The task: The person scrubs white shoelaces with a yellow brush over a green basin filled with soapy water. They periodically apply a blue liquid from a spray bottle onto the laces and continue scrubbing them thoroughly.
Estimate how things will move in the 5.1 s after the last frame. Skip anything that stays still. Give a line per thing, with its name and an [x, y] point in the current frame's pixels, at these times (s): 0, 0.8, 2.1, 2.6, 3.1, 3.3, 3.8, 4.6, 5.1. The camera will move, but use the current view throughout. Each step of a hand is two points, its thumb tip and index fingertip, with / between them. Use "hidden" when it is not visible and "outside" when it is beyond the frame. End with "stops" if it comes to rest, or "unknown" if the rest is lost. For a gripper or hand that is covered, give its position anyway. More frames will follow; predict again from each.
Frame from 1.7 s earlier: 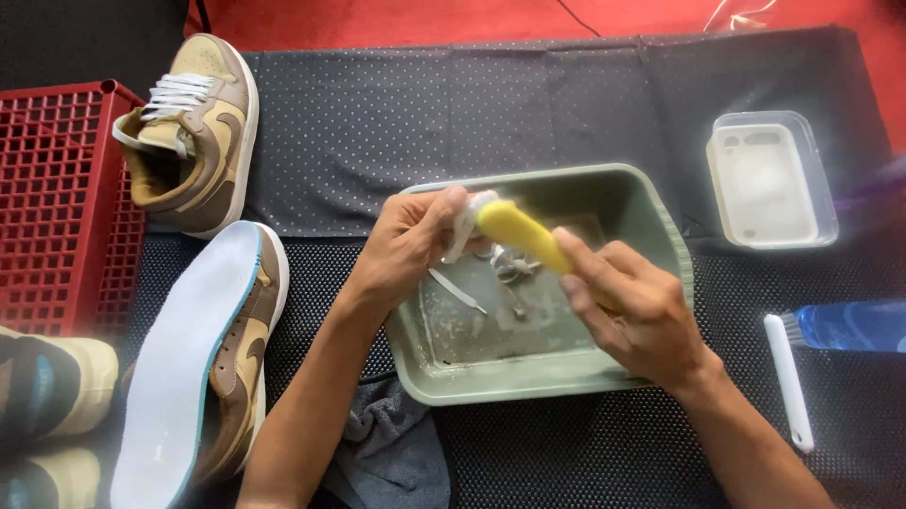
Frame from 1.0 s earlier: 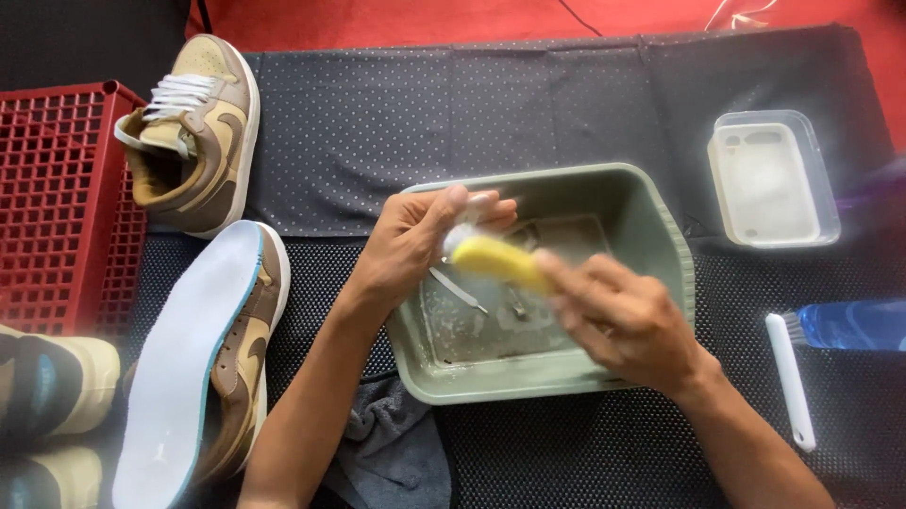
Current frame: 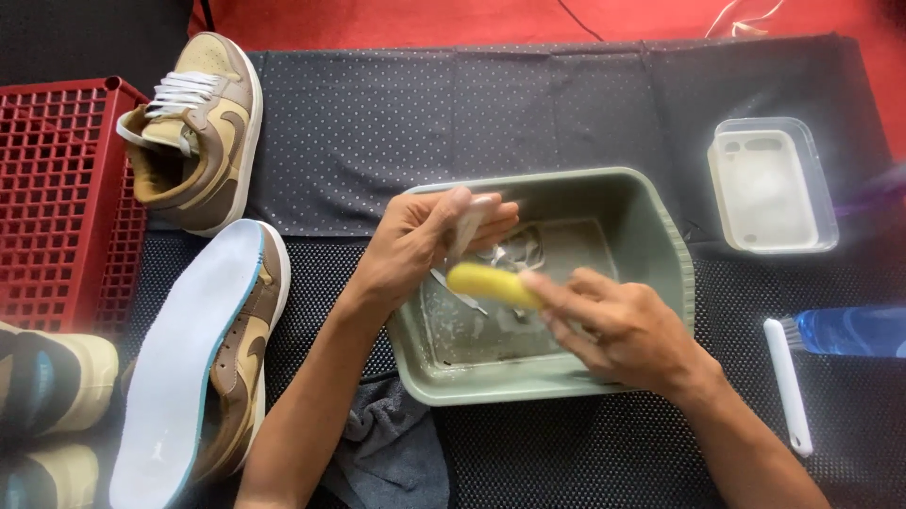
yellow scrub brush: [504, 287] [495, 295] [529, 244] [524, 252] [495, 294] [532, 239] [504, 282] [494, 302] [513, 266]
right hand: [552, 313]/[527, 282] [547, 317]/[516, 287] [570, 283]/[551, 245] [567, 285]/[549, 249] [549, 315]/[523, 289] [574, 280]/[552, 245] [555, 316]/[525, 283] [549, 324]/[517, 295] [564, 298]/[541, 265]

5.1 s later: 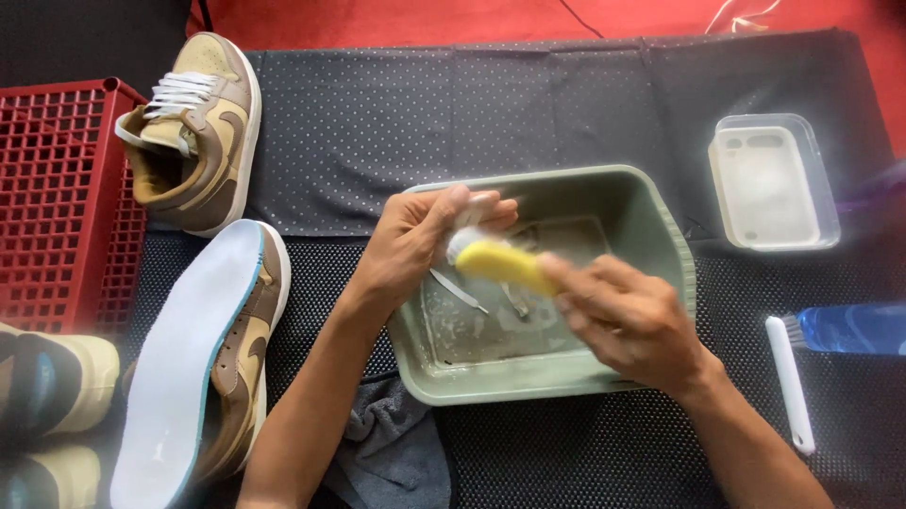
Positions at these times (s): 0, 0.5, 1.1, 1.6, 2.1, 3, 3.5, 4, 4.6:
yellow scrub brush: [515, 266] [531, 247] [490, 330] [509, 284] [533, 247] [513, 273] [491, 314] [520, 262] [500, 294]
right hand: [566, 299]/[543, 265] [575, 288]/[555, 248] [544, 341]/[513, 318] [558, 315]/[533, 282] [575, 287]/[554, 250] [560, 308]/[534, 272] [545, 327]/[514, 302] [568, 300]/[546, 262] [551, 321]/[521, 289]

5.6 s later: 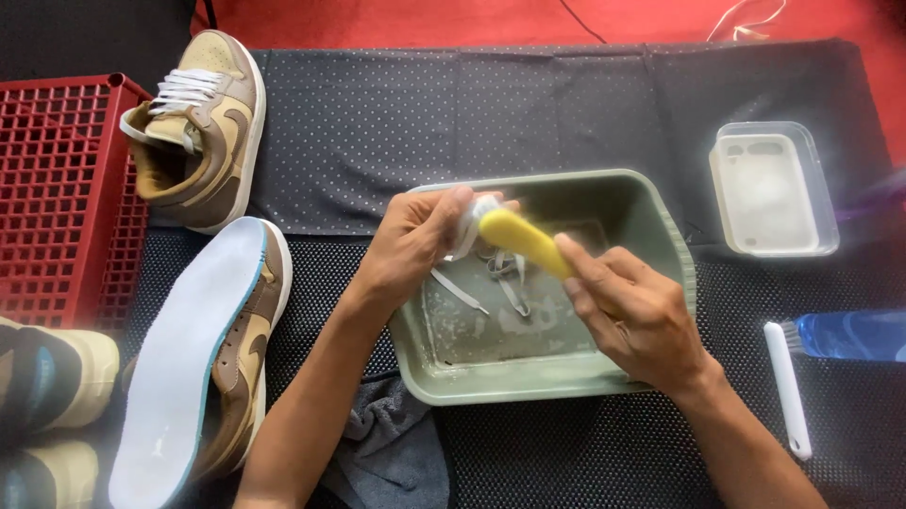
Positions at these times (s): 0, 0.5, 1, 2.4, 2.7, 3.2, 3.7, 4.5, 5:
yellow scrub brush: [532, 243] [524, 255] [505, 287] [532, 244] [531, 249] [521, 261] [497, 308] [499, 306] [528, 252]
right hand: [573, 286]/[555, 247] [569, 288]/[546, 252] [554, 312]/[531, 281] [575, 285]/[557, 248] [570, 288]/[552, 248] [565, 297]/[546, 258] [549, 320]/[522, 295] [549, 320]/[522, 294] [571, 293]/[555, 253]

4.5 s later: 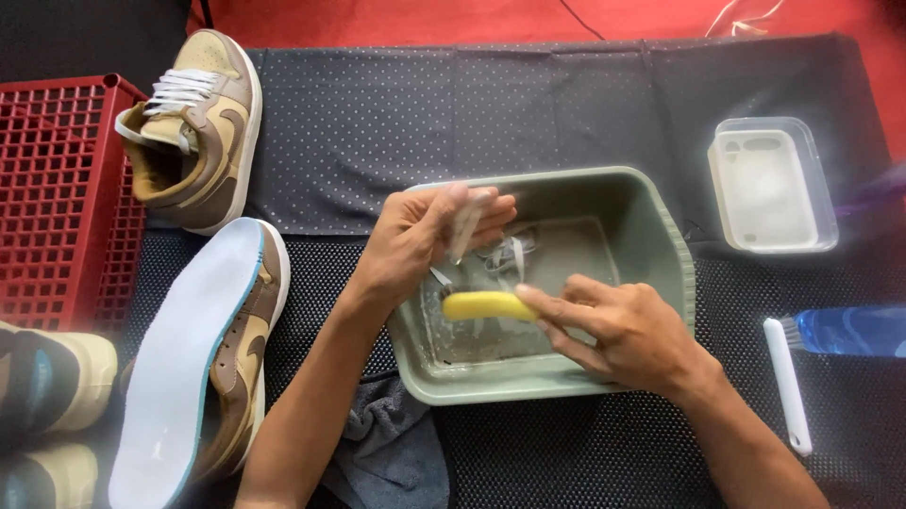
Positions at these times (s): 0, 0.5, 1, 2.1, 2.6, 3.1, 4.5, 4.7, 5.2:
yellow scrub brush: [498, 305] [527, 251] [515, 274] [525, 254] [503, 299] [539, 241] [526, 257] [507, 290] [519, 264]
right hand: [549, 320]/[522, 294] [571, 292]/[555, 253] [562, 305]/[540, 270] [566, 289]/[551, 249] [553, 314]/[532, 285] [579, 280]/[567, 240] [569, 289]/[557, 256] [552, 309]/[534, 280] [566, 297]/[550, 260]

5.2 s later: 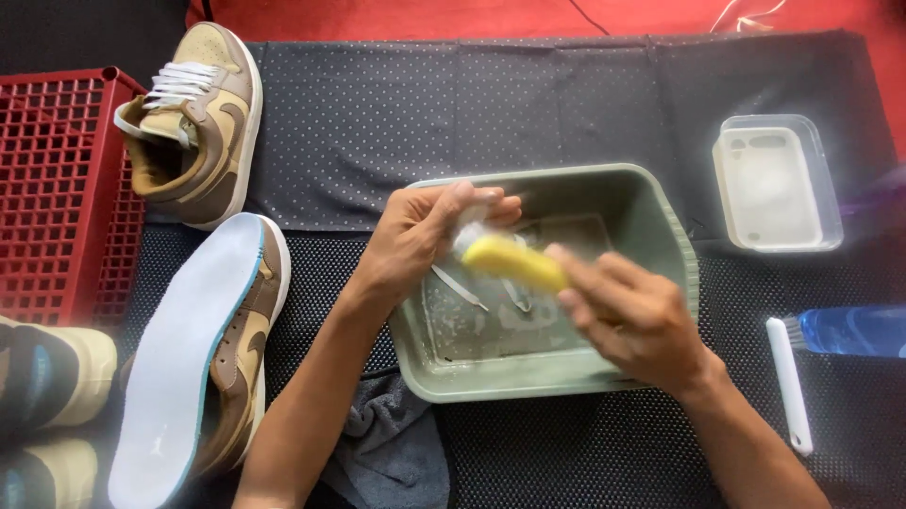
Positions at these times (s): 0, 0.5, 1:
yellow scrub brush: [521, 263] [522, 263] [499, 294]
right hand: [568, 296]/[553, 258] [565, 291]/[550, 258] [549, 311]/[531, 282]

